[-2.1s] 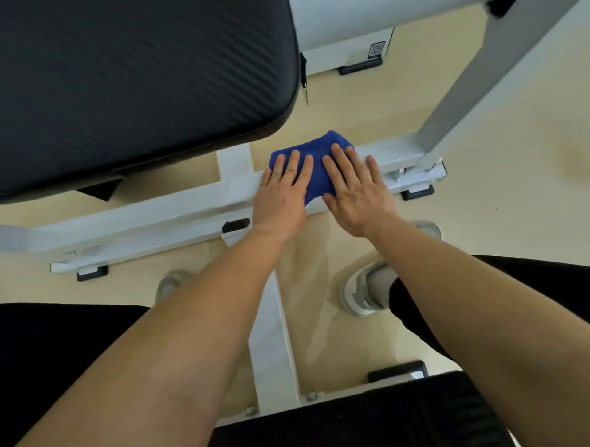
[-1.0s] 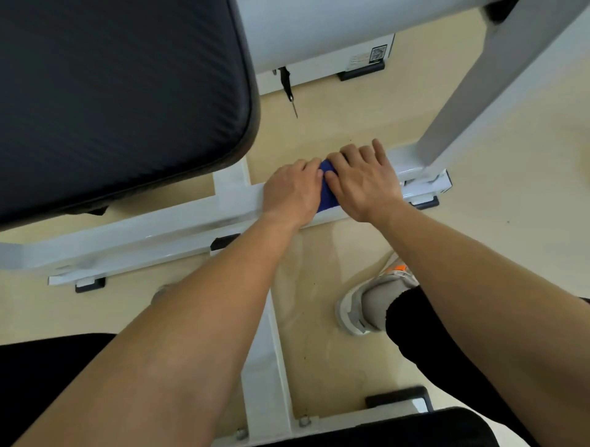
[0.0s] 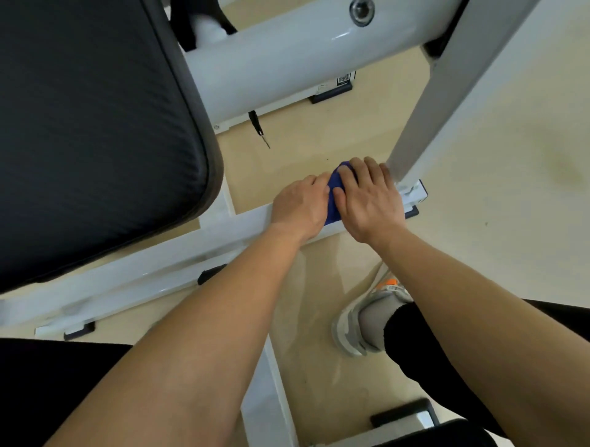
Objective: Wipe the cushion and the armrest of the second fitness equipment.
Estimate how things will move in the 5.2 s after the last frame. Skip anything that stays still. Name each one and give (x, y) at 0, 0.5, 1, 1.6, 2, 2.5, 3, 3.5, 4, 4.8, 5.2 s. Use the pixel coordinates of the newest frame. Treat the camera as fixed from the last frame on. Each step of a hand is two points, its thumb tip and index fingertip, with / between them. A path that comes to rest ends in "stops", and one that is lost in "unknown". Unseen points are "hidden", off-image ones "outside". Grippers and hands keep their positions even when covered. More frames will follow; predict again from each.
blue cleaning cloth: (336, 192) (348, 189) (300, 209) (254, 226) (297, 205) (309, 202) (335, 203) (359, 196) (312, 212) (291, 221) (326, 207)
left hand: (322, 185)/(324, 175) (331, 202)/(338, 176) (278, 231)/(286, 200) (233, 254)/(230, 221) (280, 238)/(275, 199) (287, 230)/(289, 193) (312, 222)/(321, 195) (341, 193)/(351, 171) (292, 227)/(304, 198) (269, 230)/(286, 203) (306, 213)/(323, 186)
right hand: (341, 187)/(348, 174) (345, 213)/(364, 183) (293, 238)/(309, 208) (267, 242)/(261, 206) (312, 214)/(308, 184) (327, 211)/(320, 181) (343, 229)/(354, 202) (357, 223)/(378, 191) (308, 246)/(330, 212) (282, 259)/(306, 223) (326, 247)/(344, 212)

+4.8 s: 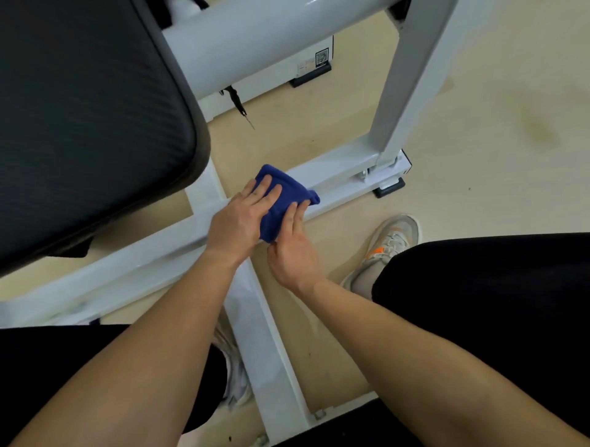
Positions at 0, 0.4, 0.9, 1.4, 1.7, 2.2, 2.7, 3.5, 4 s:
blue cleaning cloth: (281, 200) (314, 184) (345, 175) (361, 189) (353, 74) (319, 23) (327, 22) (313, 22) (225, 28)
left hand: (261, 211)/(275, 184) (295, 191)/(309, 163) (327, 169)/(336, 137) (328, 157)/(336, 153) outside outside outside (260, 23)/outside outside
right hand: (276, 237)/(296, 201) (317, 223)/(332, 187) (361, 178)/(365, 170) (377, 174)/(383, 174) (411, 10)/(386, 1) outside outside outside (228, 21)/outside

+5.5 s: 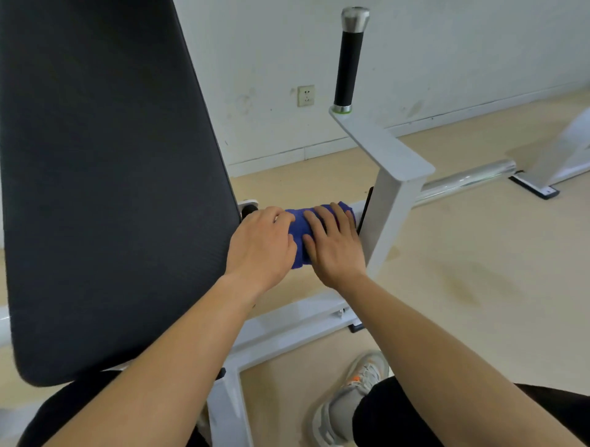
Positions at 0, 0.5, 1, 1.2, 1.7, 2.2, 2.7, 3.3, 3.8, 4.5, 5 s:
blue cleaning cloth: (310, 232) (318, 229) (319, 242) (334, 231) (406, 187) (398, 217) (380, 174) (390, 164) (377, 147) (362, 140) (404, 173)
left hand: (284, 233)/(285, 221) (296, 226)/(297, 215) (297, 242)/(302, 219) (305, 208)/(315, 183) (370, 138)/(382, 132) (350, 135)/(369, 136) (340, 138)/(342, 139) (369, 138)/(356, 144) (361, 126)/(362, 133) (350, 117)/(355, 122) (386, 156)/(388, 165)
right hand: (311, 234)/(313, 220) (319, 225)/(316, 215) (326, 245)/(328, 222) (337, 225)/(346, 204) (433, 152)/(429, 147) (409, 185)/(440, 190) (427, 133)/(416, 135) (381, 130)/(378, 152) (370, 124)/(366, 145) (358, 112)/(355, 130) (400, 147)/(395, 161)

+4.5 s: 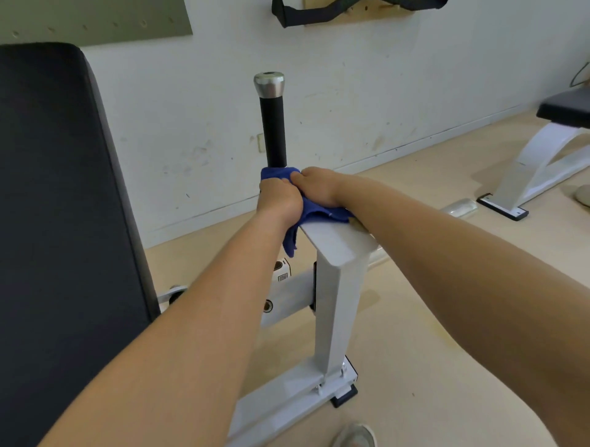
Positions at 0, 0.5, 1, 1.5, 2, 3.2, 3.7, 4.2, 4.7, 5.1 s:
blue cleaning cloth: (303, 202) (346, 247) (344, 268) (353, 292) (335, 301) (331, 303) (330, 334) (335, 321) (333, 328) (329, 345)
left hand: (284, 181)/(291, 184) (319, 234)/(325, 240) (331, 299)/(329, 247) (332, 261)/(329, 252) (342, 295)/(332, 279) (337, 303)/(323, 284) (339, 326)/(336, 331) (333, 315)/(327, 313) (331, 321)/(331, 321) (328, 344)/(324, 338)
right hand: (295, 173)/(298, 189) (338, 216)/(338, 228) (383, 281)/(375, 301) (385, 253)/(368, 279) (363, 278)/(350, 291) (353, 295)/(349, 313) (346, 307)/(345, 327) (349, 305)/(344, 326) (348, 310)/(336, 322) (344, 337)/(330, 336)

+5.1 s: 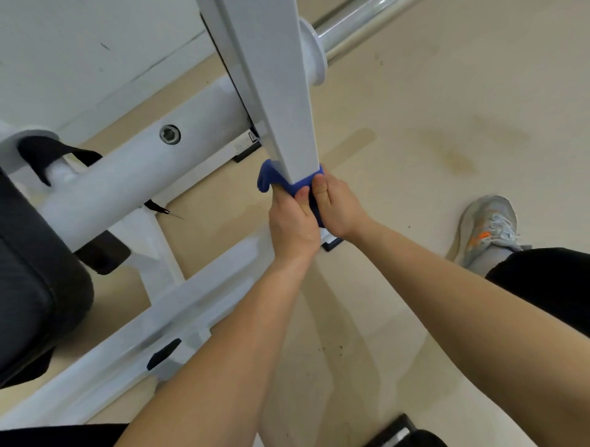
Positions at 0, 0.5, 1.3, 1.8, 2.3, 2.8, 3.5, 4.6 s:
blue cleaning cloth: (299, 187) (300, 214) (298, 180) (303, 216) (325, 298) (324, 200) (323, 220) (301, 249)
left hand: (297, 185)/(293, 181) (308, 209)/(298, 211) (294, 179)/(295, 182) (304, 214)/(297, 225) (320, 280)/(327, 295) (260, 216)/(264, 215) (262, 232)/(266, 243) (270, 273)/(275, 282)
right hand: (316, 173)/(301, 178) (318, 201)/(309, 196) (310, 161)/(299, 144) (319, 206)/(311, 195) (335, 270)/(319, 264) (327, 187)/(313, 184) (328, 200)/(316, 209) (313, 240)/(310, 245)

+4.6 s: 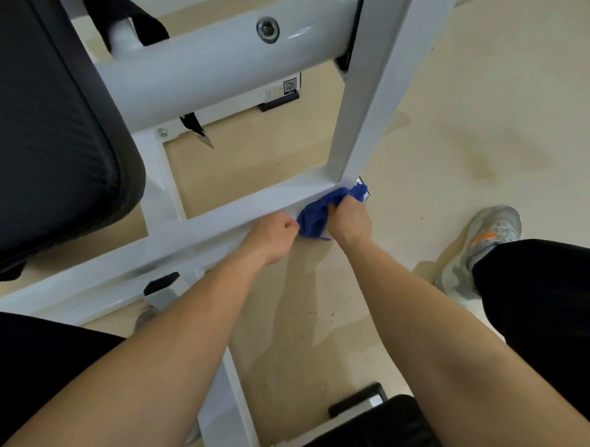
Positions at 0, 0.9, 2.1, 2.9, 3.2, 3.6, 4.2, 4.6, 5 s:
blue cleaning cloth: (325, 211) (323, 214) (307, 263) (276, 232) (253, 244) (274, 233) (277, 234) (264, 239) (242, 249)
left hand: (290, 227)/(293, 238) (296, 237)/(287, 224) (269, 270)/(267, 263) (269, 260)/(256, 229) (253, 270)/(233, 239) (275, 262)/(250, 229) (281, 269)/(260, 234) (267, 279)/(248, 240) (248, 282)/(214, 254)
right hand: (338, 206)/(332, 210) (336, 210)/(332, 209) (323, 232)/(342, 233) (304, 241)/(299, 212) (275, 255)/(259, 224) (301, 252)/(293, 216) (300, 253)/(295, 215) (292, 249)/(281, 216) (262, 266)/(255, 226)

